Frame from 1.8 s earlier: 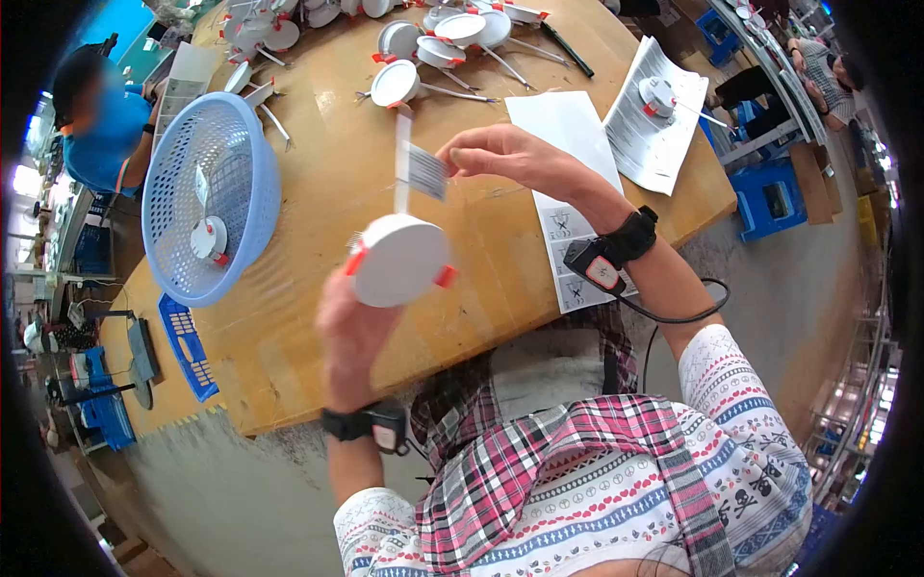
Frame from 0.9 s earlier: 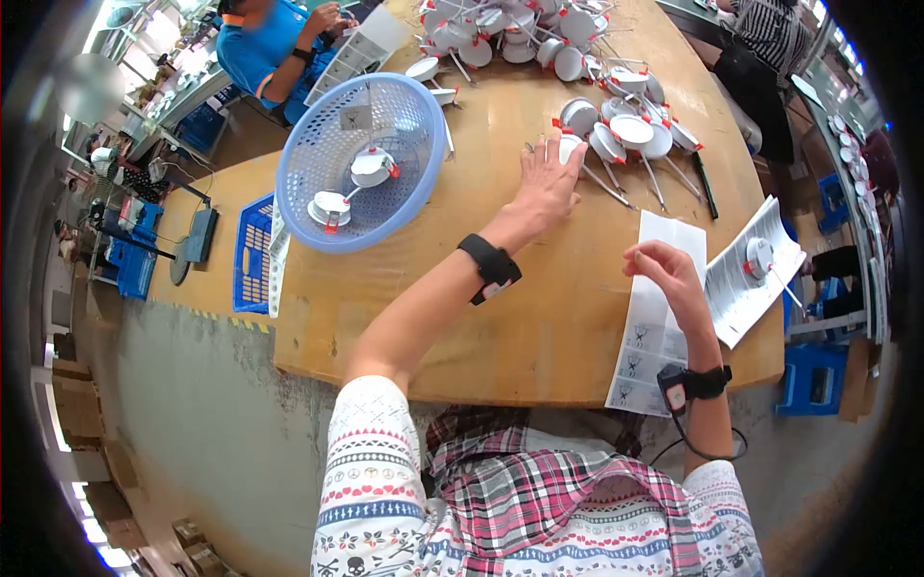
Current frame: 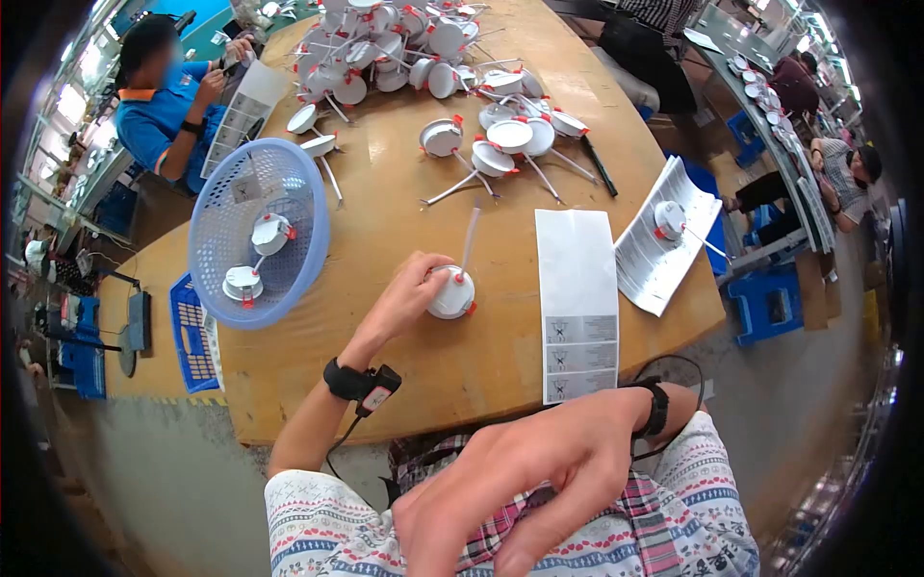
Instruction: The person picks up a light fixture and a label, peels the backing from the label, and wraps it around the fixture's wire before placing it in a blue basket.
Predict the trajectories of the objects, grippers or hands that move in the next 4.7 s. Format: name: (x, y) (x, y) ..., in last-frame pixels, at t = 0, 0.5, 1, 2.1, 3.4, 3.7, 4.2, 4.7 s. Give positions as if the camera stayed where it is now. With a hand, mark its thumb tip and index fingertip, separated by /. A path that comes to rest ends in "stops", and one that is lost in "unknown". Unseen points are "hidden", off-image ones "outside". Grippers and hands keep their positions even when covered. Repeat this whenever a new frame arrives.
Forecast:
white round light fixture with red clips and wire: (450, 291) (451, 293) (453, 287) (487, 298) (445, 264) stops
grey printed adhesive label: (580, 329) (580, 329) (580, 329) (580, 329) (580, 329) (580, 329) (580, 329) (547, 304)
white label backing sheet: (577, 306) (577, 306) (577, 306) (577, 306) (577, 306) (577, 306) (561, 287) (550, 279)
left hand: (450, 274)/(448, 265) (460, 314)/(439, 264) (465, 307)/(439, 260) (487, 326)/(481, 272) (545, 310)/(526, 284) (561, 298)/(545, 287) (542, 277)/(537, 277) (526, 272)/(525, 269)
right hand: outside outside outside (506, 212)/(488, 225) (586, 266)/(575, 269) (582, 288)/(574, 283) (562, 301)/(564, 291) (546, 295)/(554, 287)

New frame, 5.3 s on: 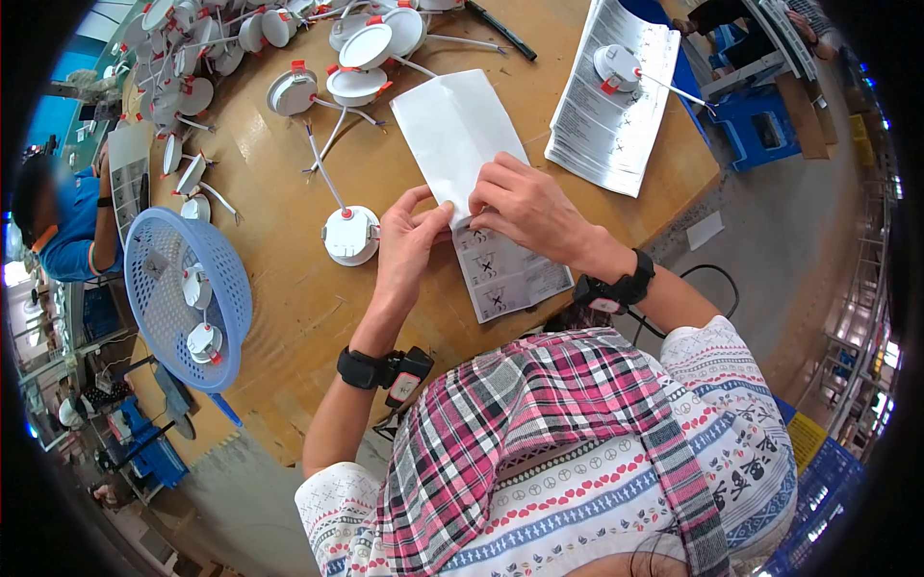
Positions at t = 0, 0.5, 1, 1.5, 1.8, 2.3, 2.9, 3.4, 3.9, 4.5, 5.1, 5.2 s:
white round light fixture with red clips and wire: (351, 235) (351, 235) (351, 235) (351, 235) (351, 235) (351, 235) (351, 235) (358, 247) (343, 237) (352, 238) (377, 266) (377, 266)
grey printed adhesive label: (482, 234) (522, 229) (612, 140) (408, 254) (394, 235) (383, 196) (332, 209) (373, 213) (315, 336) (321, 340) (322, 236) (322, 240)
white label backing sheet: (478, 195) (488, 207) (525, 211) stops
left hand: (449, 203)/(445, 189) (447, 210)/(422, 179) (498, 229)/(445, 181) (425, 227)/(422, 208) (396, 223)/(398, 206) (376, 224)/(360, 199) (315, 224)/(308, 207) (324, 171)/(349, 161) (323, 183)/(343, 177) (332, 205)/(345, 185) (299, 238)/(311, 213) (329, 230)/(336, 217)
right hand: (481, 222)/(490, 211) (514, 227)/(518, 213) (606, 91)/(608, 90) (460, 196)/(457, 181) (452, 169)/(451, 157) (420, 164)/(427, 160) (385, 170)/(388, 167) (413, 185)/(409, 184) (332, 308)/(336, 304) (339, 307)/(341, 303) (364, 201)/(370, 195) (357, 207)/(361, 196)

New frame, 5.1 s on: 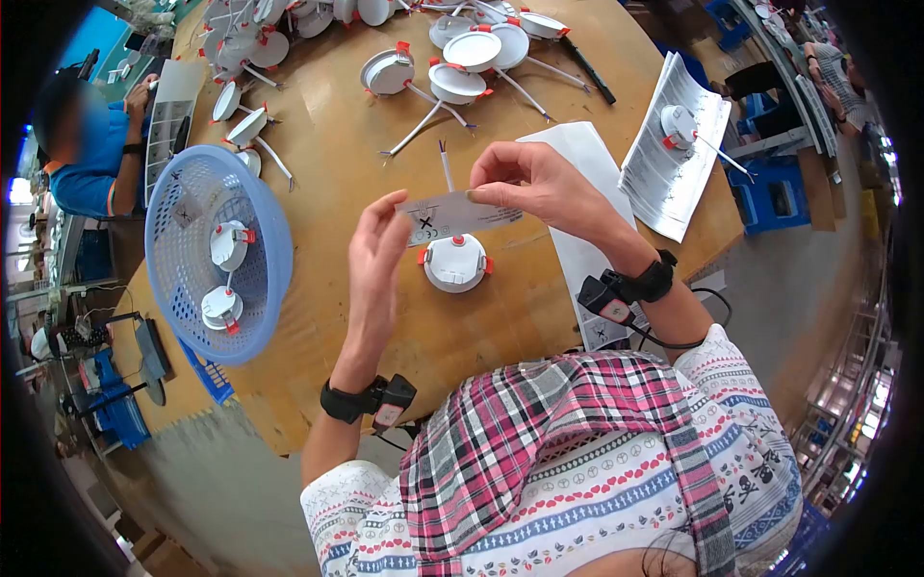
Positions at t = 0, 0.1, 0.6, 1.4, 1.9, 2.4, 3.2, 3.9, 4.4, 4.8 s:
grey printed adhesive label: (458, 215) (453, 219) (454, 197) (449, 186) (447, 185) (454, 189) (474, 181) (460, 190) (450, 211) (450, 199)
left hand: (404, 214)/(406, 194) (432, 213)/(429, 204) (434, 188)/(437, 193) (427, 180)/(429, 185) (426, 180)/(428, 185) (434, 183)/(438, 184) (459, 255)/(435, 236) (455, 182)/(475, 148) (492, 185)/(501, 174) (457, 171)/(462, 172)
right hand: (478, 194)/(478, 190) (468, 198)/(468, 189) (476, 182)/(475, 158) (469, 171)/(471, 145) (469, 170)/(473, 145) (459, 180)/(467, 162) (479, 175)/(487, 170) (471, 204)/(476, 187) (478, 209)/(484, 191) (477, 195)/(480, 181)

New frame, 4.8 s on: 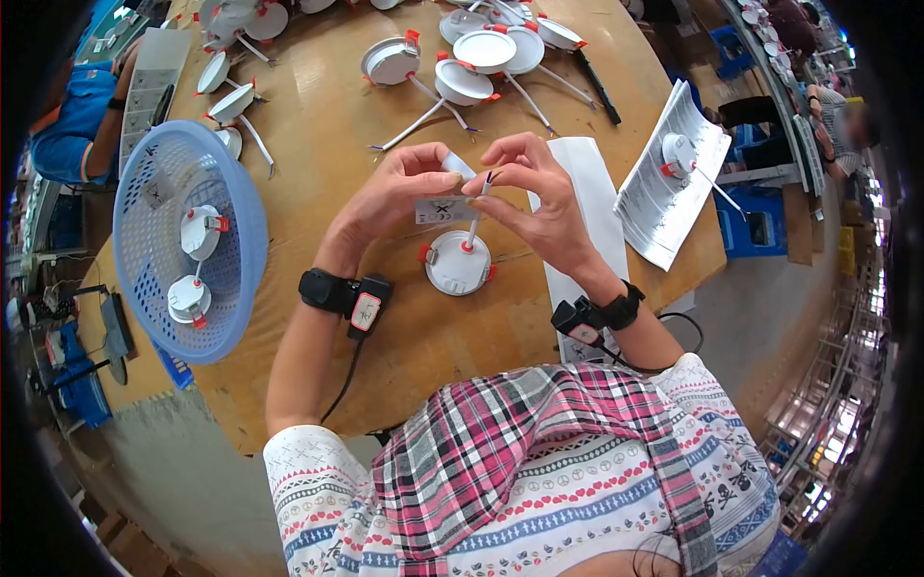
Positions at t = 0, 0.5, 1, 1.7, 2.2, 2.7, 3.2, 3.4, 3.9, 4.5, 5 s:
white round light fixture with red clips and wire: (458, 263) (458, 260) (462, 257) (462, 252) (468, 252) (465, 254) (469, 252) (471, 251) (488, 252) (489, 251) (498, 251)
grey printed adhesive label: (446, 206) (453, 192) (457, 182) (461, 175) (466, 174) (469, 171) (473, 171) (470, 172) (470, 173) (461, 173) (472, 178)
left hand: (456, 178)/(460, 177) (439, 175)/(444, 173) (435, 173)/(444, 172) (436, 169)/(450, 165) (438, 169)/(451, 163) (443, 161)/(459, 159) (456, 164)/(453, 170) (454, 169)/(451, 174) (449, 166)/(449, 173) (452, 166)/(450, 173) (463, 160)/(466, 161)
right hand: (476, 206)/(481, 192) (482, 195)/(481, 177) (484, 185)/(480, 164) (488, 178)/(484, 155) (491, 176)/(486, 154) (493, 174)/(491, 151) (496, 170)/(493, 150) (496, 168)/(490, 153) (497, 164)/(490, 170) (484, 176)/(485, 184) (488, 159)/(489, 169)

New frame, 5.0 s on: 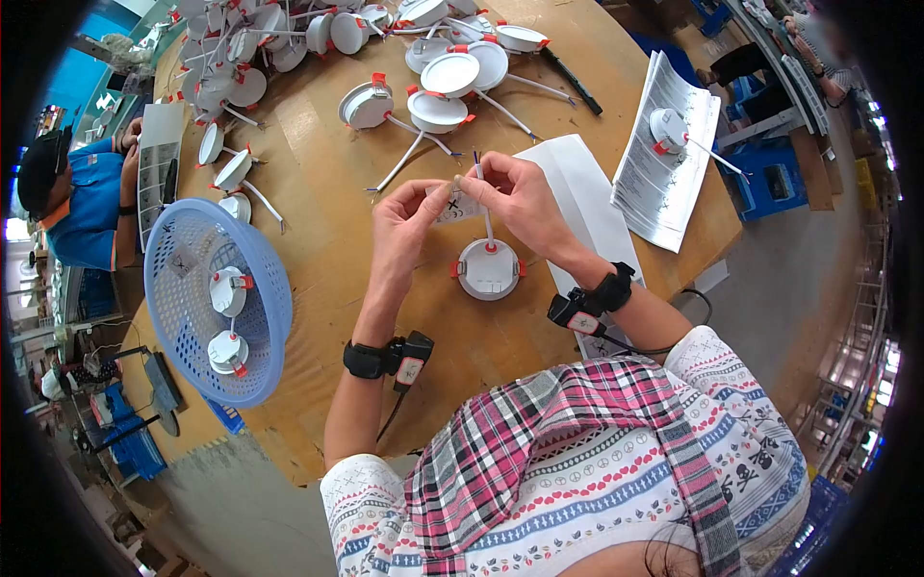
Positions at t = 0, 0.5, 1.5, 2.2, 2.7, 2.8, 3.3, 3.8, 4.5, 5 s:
grey printed adhesive label: (456, 202) (456, 200) (448, 188) (433, 205) (433, 224) (432, 226) (434, 228) (437, 223) (444, 215) (458, 204)
left hand: (444, 187)/(449, 187) (438, 188)/(443, 189) (497, 290)/(472, 235) (478, 266)/(430, 228) (435, 204)/(439, 201) (432, 208)/(436, 202) (438, 213)/(441, 205) (437, 200)/(442, 203) (427, 206)/(432, 212) (502, 296)/(496, 255)
right hand: (467, 182)/(472, 190) (469, 183)/(473, 192) (473, 178)/(471, 198) (469, 215)/(463, 210) (466, 225)/(458, 222) (465, 226)/(457, 223) (466, 227)/(458, 224) (466, 227)/(460, 224) (465, 207)/(474, 213) (480, 198)/(484, 204)

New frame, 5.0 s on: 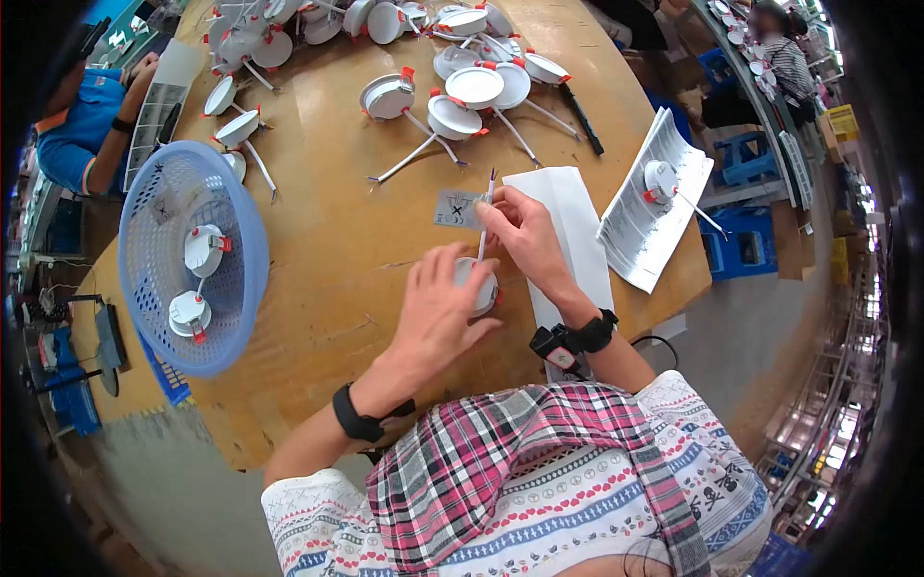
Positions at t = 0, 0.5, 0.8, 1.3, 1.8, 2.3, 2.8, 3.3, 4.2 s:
white round light fixture with red clips and wire: (474, 286) (407, 317) (412, 326) (425, 334) (197, 256) (185, 273) stops
white round light fixture with red clips and wire: (387, 95) (387, 95) (387, 95) (387, 95) (387, 95) (388, 86) (340, 247) (420, 305) (468, 296)
grey printed adhesive label: (459, 209) (504, 238) (497, 245) (485, 237) hidden hidden hidden hidden hidden
left hand: (484, 305)/(488, 263) (414, 340)/(430, 280) (424, 355)/(434, 290) (443, 361)/(445, 299) (196, 278)/(169, 225) (396, 101)/(380, 78) (336, 244)/(324, 209) (419, 302)/(414, 274) (459, 317)/(438, 266)
right hand: (482, 207)/(483, 214) (525, 185)/(490, 213) (490, 222)/(471, 231) (487, 234)/(464, 231) (510, 231)/(492, 229) (525, 245)/(509, 238) (488, 256)/(472, 249) (466, 247)/(442, 234) (469, 208)/(451, 222)

